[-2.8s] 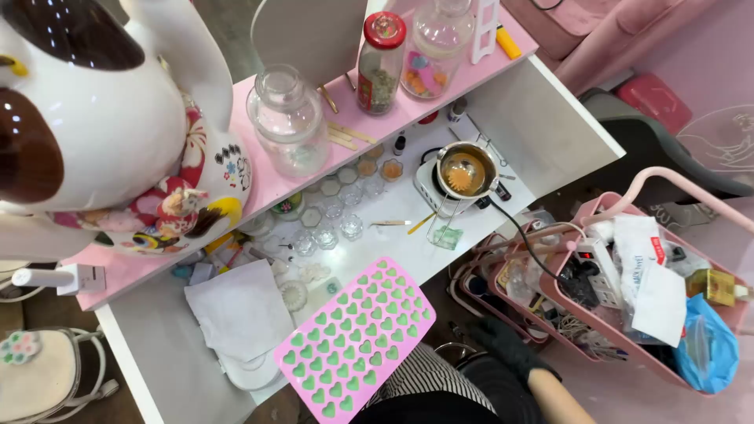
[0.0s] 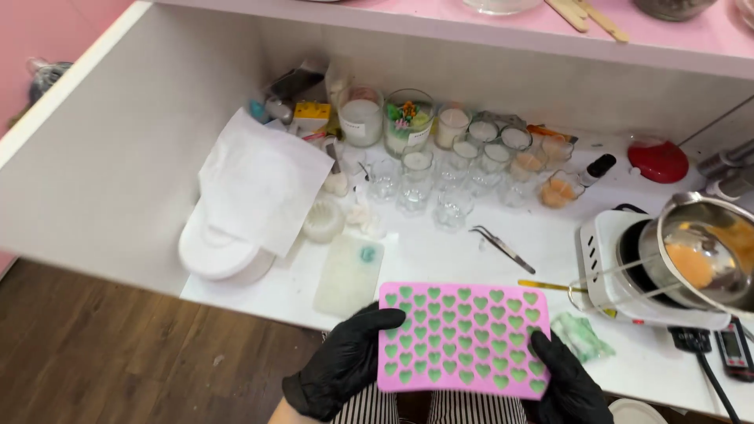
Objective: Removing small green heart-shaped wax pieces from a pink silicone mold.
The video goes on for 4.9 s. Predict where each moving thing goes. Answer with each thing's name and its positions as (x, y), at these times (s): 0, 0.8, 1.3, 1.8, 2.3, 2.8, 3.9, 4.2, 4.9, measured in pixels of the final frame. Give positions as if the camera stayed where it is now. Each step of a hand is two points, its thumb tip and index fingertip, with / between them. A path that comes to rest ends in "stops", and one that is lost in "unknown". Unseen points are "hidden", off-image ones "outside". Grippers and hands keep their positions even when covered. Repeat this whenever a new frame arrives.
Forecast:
pink silicone heart mold: (463, 339) (476, 290) (478, 315) (479, 326) (469, 327) (468, 327) (475, 323) (481, 313) (490, 311)
green wax heart: hidden hidden hidden (457, 310) (500, 268) (470, 250) stops
left hand: (400, 312)/(416, 295) (418, 265)/(412, 246) (431, 284)/(429, 279) (442, 298)/(445, 295) (431, 296)/(424, 289) (430, 298)/(426, 295) (427, 306)/(419, 297) (437, 304)/(434, 300) (455, 301)/(455, 297)
right hand: (536, 336)/(522, 321) (561, 309)/(558, 279) (479, 312)/(461, 289) (450, 324)/(448, 288) (477, 277)/(475, 257) (491, 293)/(481, 273) (491, 260)/(491, 236) (479, 319)/(467, 299) (483, 320)/(470, 309)

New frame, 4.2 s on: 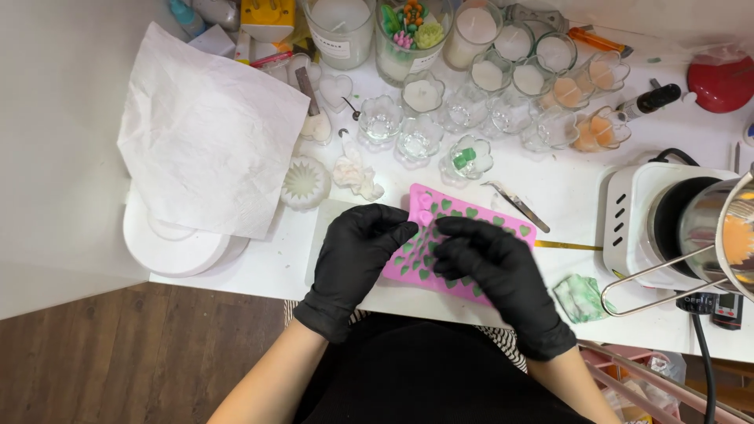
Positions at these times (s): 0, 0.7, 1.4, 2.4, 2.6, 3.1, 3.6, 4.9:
pink silicone heart mold: (462, 244) (473, 242) (456, 246) (459, 243) (459, 245) (464, 244) (474, 238) (447, 241)
green wax heart: hidden (458, 222) (484, 187) (486, 183) (516, 186) (492, 157) hidden hidden
left hand: (411, 231)/(409, 224) (433, 230)/(434, 223) (402, 226)/(401, 218) (402, 228)/(401, 216) (397, 244)/(393, 232) (407, 241)/(405, 232) (408, 239)/(408, 231) (397, 258)/(387, 224)
right hand: (458, 247)/(447, 221) (461, 243)/(448, 228) (485, 196)/(494, 173) (481, 193)/(488, 174) (528, 188)/(522, 166) (511, 170)/(502, 143) (421, 269)/(428, 243) (514, 206)/(473, 210)

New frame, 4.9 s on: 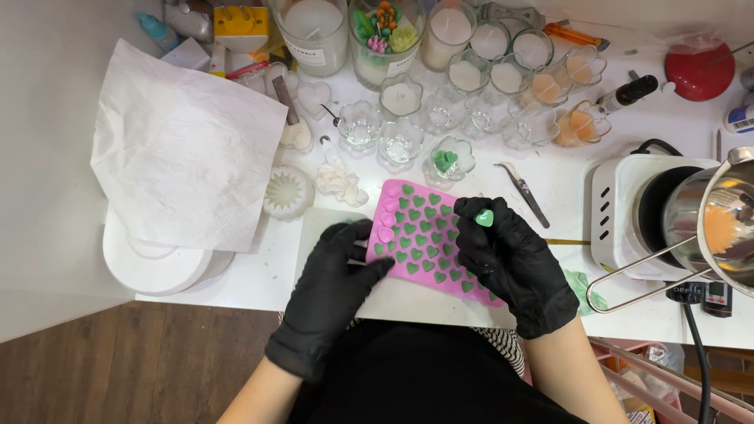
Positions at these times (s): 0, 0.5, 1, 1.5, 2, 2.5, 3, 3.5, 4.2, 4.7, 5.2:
pink silicone heart mold: (436, 243) (440, 246) (456, 242) (461, 239) (433, 241) (437, 237) (441, 236) (435, 235) (434, 233) (430, 233) (426, 231)
green wax heart: (379, 249) (392, 249) (406, 249) (431, 241) (458, 172) hidden hidden hidden hidden hidden hidden
left hand: (386, 262)/(376, 227) (379, 245)/(377, 236) (393, 246)/(396, 238) (408, 239)/(400, 212) (393, 251)/(372, 211) (380, 209)/(368, 197) (383, 195)/(377, 187) (384, 188)/(380, 180) (384, 184)/(377, 176) (383, 184)/(375, 174) (378, 178)/(369, 171)
right hand: (501, 205)/(460, 210) (469, 195)/(459, 161) (402, 272)/(420, 217) (413, 267)/(431, 209) (445, 190)/(450, 156) (421, 228)/(418, 192) (407, 219)/(396, 190) (408, 224)/(392, 197) (408, 238)/(383, 204) (405, 242)/(371, 221) (401, 244)/(374, 223)

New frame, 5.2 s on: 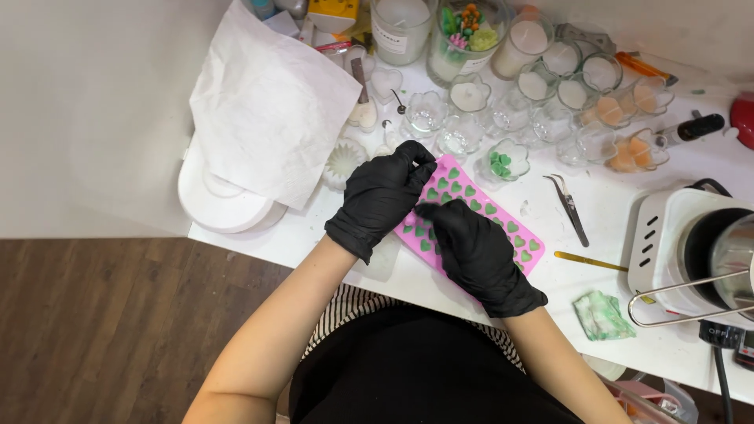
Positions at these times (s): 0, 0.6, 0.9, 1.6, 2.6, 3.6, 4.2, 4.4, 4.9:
pink silicone heart mold: (468, 226) (461, 224) (462, 224) (465, 226) (447, 234) (459, 238) (449, 243) (448, 237) (455, 239)
green wax heart: hidden hidden hidden (419, 218) (502, 170) hidden hidden hidden hidden
green wax heart: hidden hidden hidden hidden hidden (442, 219) (482, 199) hidden hidden
left hand: (433, 167)/(424, 159) (428, 176)/(415, 179) (411, 199)/(405, 195) (401, 219)/(406, 214) (402, 221)/(387, 222) (416, 224)/(412, 225) (417, 224)/(403, 230) (405, 221)/(388, 220) (418, 227)/(395, 239)
right hand: (439, 235)/(419, 209) (436, 245)/(414, 211) (437, 238)/(412, 206) (416, 239)/(431, 188) (483, 181)/(499, 149) (437, 237)/(443, 192) (468, 207)/(466, 182) (496, 177)/(510, 173) (432, 253)/(442, 206)

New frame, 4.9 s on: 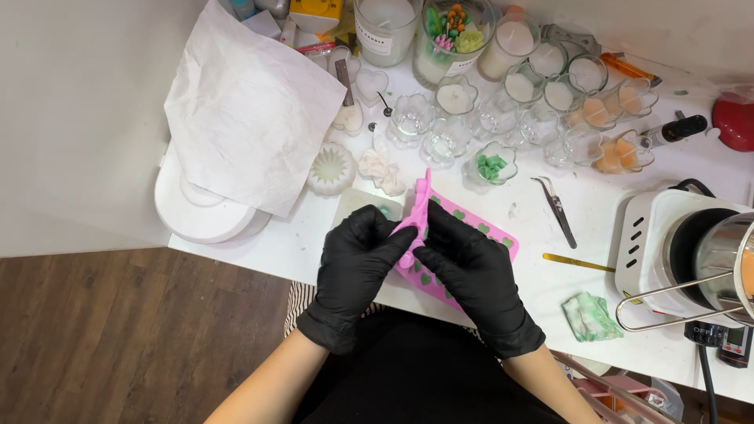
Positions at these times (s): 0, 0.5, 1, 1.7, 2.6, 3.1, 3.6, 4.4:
pink silicone heart mold: (448, 244) (444, 255) (448, 251) (440, 259) (440, 266) (451, 260) (436, 263) (443, 263)
green wax heart: hidden hidden hidden hidden (451, 234) (501, 190) hidden hidden
left hand: (411, 233)/(388, 246) (425, 238)/(399, 246) (404, 221)/(392, 207) (426, 232)/(424, 225) (439, 231)/(438, 230) (429, 224)/(420, 219) (420, 219)/(414, 213) (431, 220)/(429, 210)
right hand: (426, 258)/(434, 211) (445, 246)/(444, 214) (476, 189)/(491, 146) (439, 240)/(443, 205) (444, 251)/(453, 210) (477, 207)/(486, 167) (438, 239)/(443, 197) (444, 230)/(446, 199)

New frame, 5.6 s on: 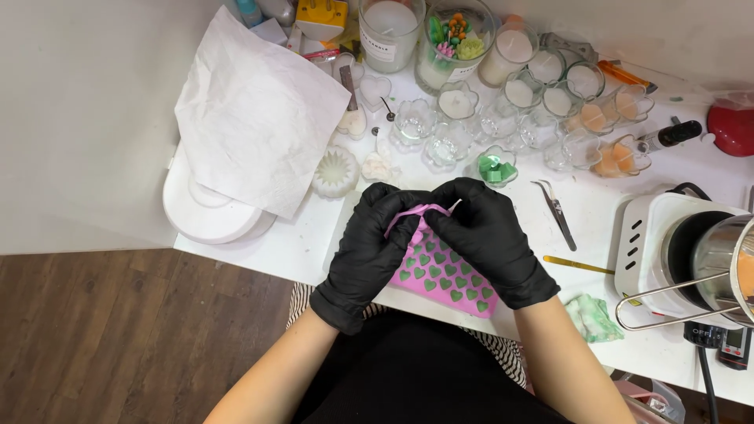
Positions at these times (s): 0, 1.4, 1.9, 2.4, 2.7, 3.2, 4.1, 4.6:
pink silicone heart mold: (441, 265) (439, 266) (434, 267) (444, 269) (448, 260) (456, 265) (453, 263) (450, 273)
left hand: (415, 218)/(426, 200) (407, 246)/(403, 205) (403, 242)/(399, 211) (404, 248)/(398, 218) (407, 253)/(401, 219) (403, 241)/(401, 215) (462, 236)/(463, 207) (468, 249)/(463, 214)
right hand: (431, 220)/(435, 205) (406, 235)/(429, 202) (414, 241)/(424, 212) (425, 244)/(432, 213) (446, 225)/(451, 202) (474, 233)/(468, 208) (474, 238)/(474, 221) (479, 251)/(472, 230)

